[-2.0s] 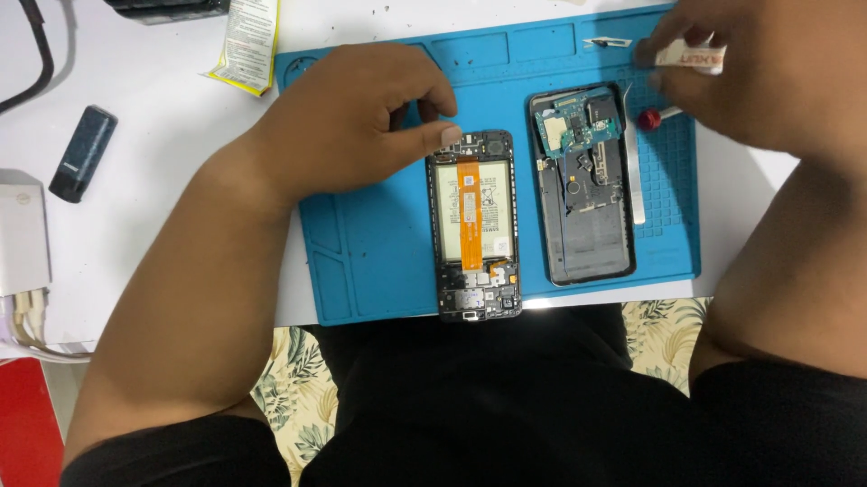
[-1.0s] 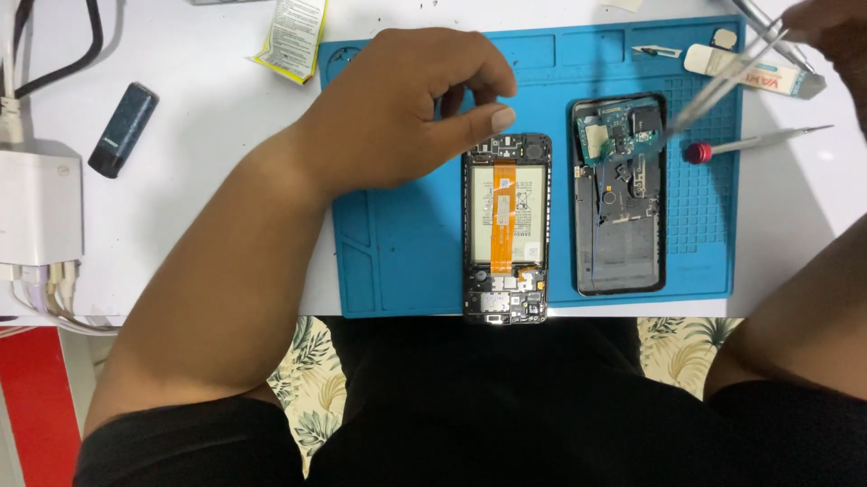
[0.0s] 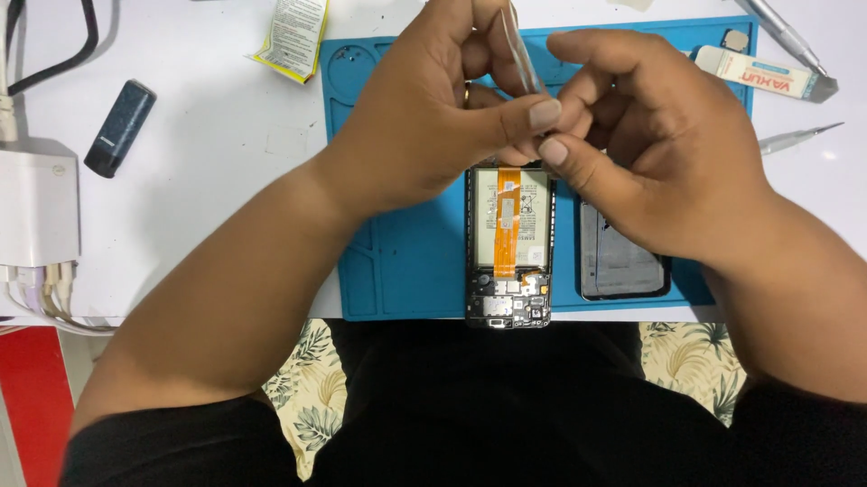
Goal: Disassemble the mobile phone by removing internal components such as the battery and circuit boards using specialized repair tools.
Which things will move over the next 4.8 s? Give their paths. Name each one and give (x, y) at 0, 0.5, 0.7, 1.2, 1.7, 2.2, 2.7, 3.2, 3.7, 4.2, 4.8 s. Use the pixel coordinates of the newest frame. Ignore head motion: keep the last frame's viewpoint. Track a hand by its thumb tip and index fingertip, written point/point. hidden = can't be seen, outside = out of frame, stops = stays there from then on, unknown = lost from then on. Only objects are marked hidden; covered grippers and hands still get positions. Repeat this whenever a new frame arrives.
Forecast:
phone frame with orange flex cable: (509, 233) (508, 235) (503, 237) (481, 190) (508, 198) (526, 183) (519, 173) stops
phone battery: (512, 218) (510, 229) (503, 235) (473, 187) (507, 200) (508, 187) (504, 173) (496, 171) (497, 171) (498, 172) (501, 178)
curved metal tweezers: (526, 65) (684, 35) (680, 33) (674, 35) (678, 38) (608, 95) (538, 185) (516, 180) (510, 184) (505, 179) (502, 164)
left hand: (561, 110)/(517, 69) (428, 307)/(537, 229) (444, 299)/(553, 215) (474, 235)/(491, 128) (521, 233)/(523, 156) (447, 235)/(500, 164) (434, 239)/(479, 138) (439, 232)/(480, 142) (439, 234)/(482, 140) (437, 235)/(479, 142) (444, 179)/(455, 148)
right hand: (543, 147)/(558, 47) (680, 61)/(659, 43) (671, 61)/(657, 50) (645, 77)/(670, 62) (651, 76)/(665, 43) (611, 112)/(600, 89) (539, 207)/(510, 178) (505, 190)/(492, 164) (507, 194)/(493, 169) (511, 192)/(500, 164) (510, 181)/(495, 144)

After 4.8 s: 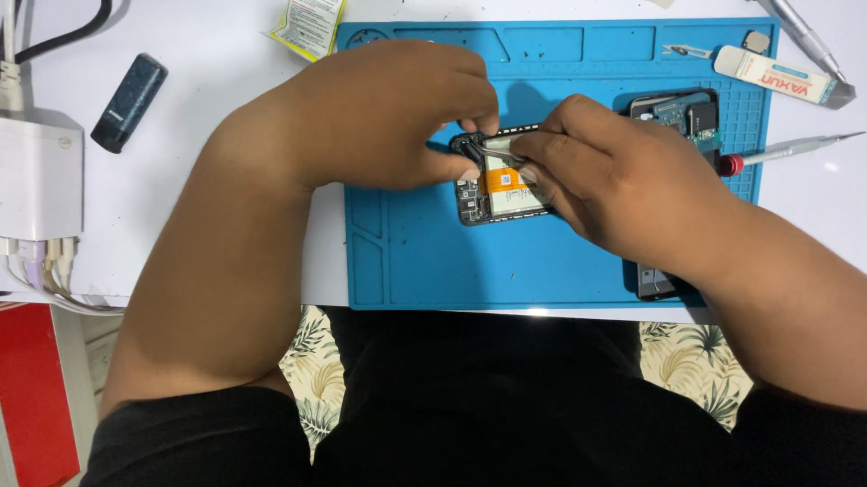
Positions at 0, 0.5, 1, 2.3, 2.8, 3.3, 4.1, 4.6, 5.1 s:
phone frame with orange flex cable: (539, 170) (542, 171) (545, 174) (526, 159) (527, 160) (526, 165) (509, 49) (509, 49) (527, 91)
phone battery: (519, 173) (526, 174) (529, 180) (520, 164) (524, 164) (525, 168) (503, 63) (511, 64) (529, 105)
curved metal tweezers: (522, 160) (540, 160) (587, 138) (677, 153) (672, 147) (666, 145) (649, 85) (674, 48) (679, 204)
small black speaker module: (467, 146) (474, 152) (541, 142) hidden hidden hidden hidden hidden hidden
left hand: (462, 172)/(474, 141) (465, 162)/(470, 152) (532, 140)/(537, 127) (510, 235)/(496, 125) (514, 219)/(486, 136) (509, 217)/(484, 138) (510, 18)/(507, 17) outside outside/(605, 31)
right hand: (529, 177)/(516, 138) (558, 176)/(543, 146) (540, 166)/(558, 137) (663, 173)/(690, 162) (659, 165)/(680, 150) (654, 161)/(672, 147) (656, 126)/(642, 71) (683, 72)/(670, 61) (657, 234)/(673, 191)

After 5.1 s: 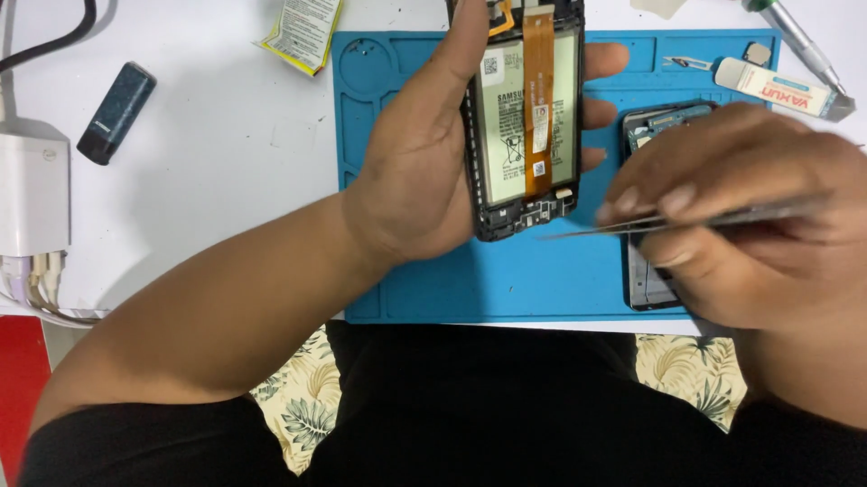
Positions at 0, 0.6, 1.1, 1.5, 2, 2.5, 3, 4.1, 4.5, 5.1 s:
phone frame with orange flex cable: (524, 106) (519, 107) (484, 93) (493, 92) (499, 95) (495, 90) (491, 86) (502, 103) (506, 104) (514, 106)
phone battery: (526, 119) (521, 121) (488, 101) (500, 101) (506, 107) (501, 100) (498, 95) (513, 114) (517, 119) (523, 120)
curved metal tweezers: (677, 222) (555, 232) (539, 263) (543, 263) (558, 243) (536, 259) (517, 263) (507, 250) stops
left hand: (466, 11)/(604, 45) (472, 30)/(586, 56) (397, 8)/(528, 14) (407, 14)/(536, 27) (422, 21)/(546, 16) (408, 15)/(533, 23) (408, 10)/(535, 16) (403, 26)/(578, 62) (408, 25)/(583, 65) (417, 32)/(596, 73)
right hand: (655, 251)/(672, 209) (582, 261)/(576, 259) (509, 284)/(521, 283) (510, 277)/(526, 278) (555, 269)/(544, 259) (506, 261)/(501, 267) (491, 263)/(474, 261) (487, 276)/(476, 273) (503, 284)/(476, 278) (502, 289)/(476, 282)

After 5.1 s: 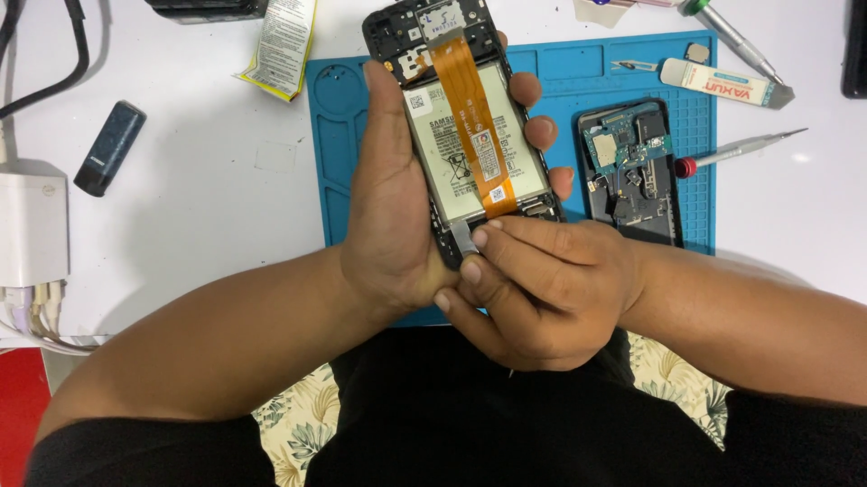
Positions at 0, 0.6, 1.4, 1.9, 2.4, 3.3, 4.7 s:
phone frame with orange flex cable: (463, 129) (467, 128) (470, 126) (472, 124) (475, 122) (496, 112) (489, 120)
phone battery: (473, 141) (476, 140) (481, 143) (482, 139) (483, 137) (505, 155) (567, 158)
curved metal tweezers: (473, 260) (472, 258) (483, 254) (484, 252) (484, 250) (649, 119) (646, 146)
left hand: (370, 69)/(531, 96) (369, 70)/(536, 98) (380, 72)/(534, 99) (381, 67)/(534, 99) (382, 65)/(539, 95) (444, 95)/(561, 104) (467, 91)/(509, 49)
right hand: (470, 297)/(446, 293) (473, 305)/(447, 293) (472, 279)/(458, 290) (466, 279)/(457, 286) (467, 279)/(456, 286) (596, 115)/(612, 103) (587, 155)/(622, 175)

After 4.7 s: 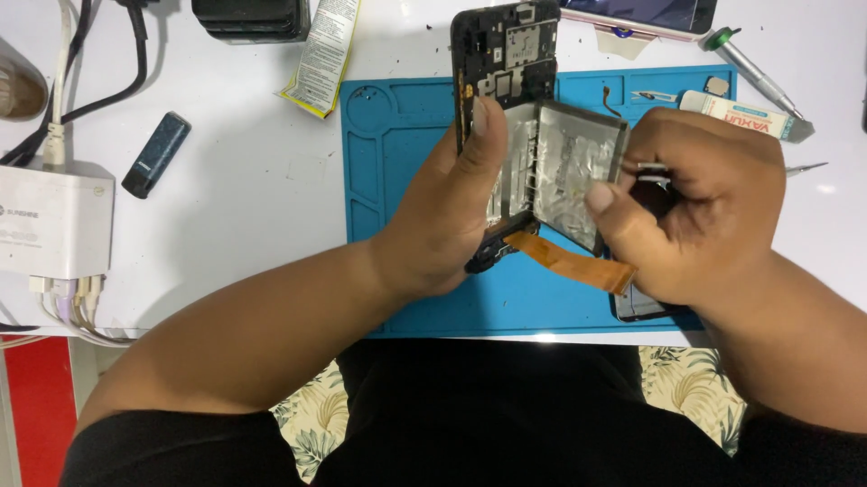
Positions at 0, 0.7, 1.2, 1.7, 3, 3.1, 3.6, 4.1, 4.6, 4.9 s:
phone frame with orange flex cable: (504, 138) (483, 123) (477, 106) (387, 48) (405, 54) (409, 57) (419, 54) (418, 50) (428, 54) (431, 53)
black phone back cover with circuit board: (650, 230) (650, 230) (650, 230) (650, 230) (650, 230) (650, 230) (650, 230) (650, 213) (589, 177) (579, 171)
phone battery: (577, 176) (587, 129) (657, 78) (550, 151) hidden hidden (640, 215) (651, 223) (613, 180) (601, 171)
curved metal tweezers: (653, 168) (661, 84) (740, 43) (578, 187) (682, 209) (657, 213) (620, 221) (664, 225) hidden hidden
left hand: (484, 111)/(526, 73) (461, 62)/(557, 59) (434, 56)/(520, 58) outside outside outside outside outside outside outside
right hand: (596, 174)/(629, 194) (610, 103)/(633, 130) (666, 41)/(665, 31) (552, 157)/(545, 159) (703, 210)/(719, 180) (694, 219)/(706, 186) (611, 226)/(648, 178) (605, 236)/(720, 162) (608, 232)/(602, 115) (601, 221)/(583, 112)

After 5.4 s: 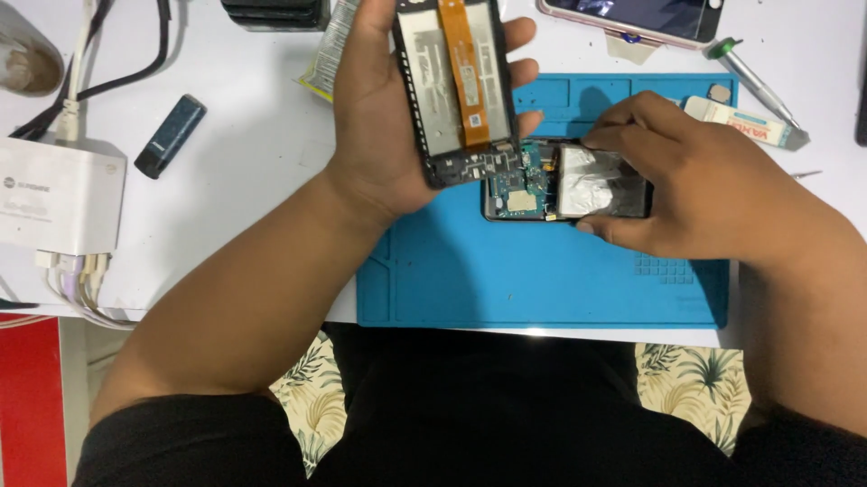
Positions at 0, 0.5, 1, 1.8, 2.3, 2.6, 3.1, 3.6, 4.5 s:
phone frame with orange flex cable: (455, 65) (480, 82) (555, 149) (575, 219) (579, 220) (580, 220) (573, 229) (568, 233) (564, 238)
black phone back cover with circuit board: (573, 180) (569, 179) (586, 168) stops
phone battery: (601, 183) (603, 181) (638, 160) stops
curved metal tweezers: hidden hidden (680, 125) (634, 187) (637, 184) (633, 190) (634, 186) (628, 190) (647, 192)
left hand: outside/(505, 2) (407, 7)/(542, 20) (494, 78)/(614, 126) (515, 132)/(636, 177) (524, 136)/(632, 186) (533, 138)/(637, 181) (541, 153)/(625, 223) (546, 156)/(625, 230) (558, 159)/(627, 252)
right hand: (596, 232)/(592, 139) (613, 208)/(613, 123) (676, 144)/(662, 90) (651, 208)/(650, 173) (667, 249)/(648, 174) (674, 248)/(664, 206) (649, 234)/(657, 188) (651, 198)/(657, 263) (659, 216)/(657, 177)

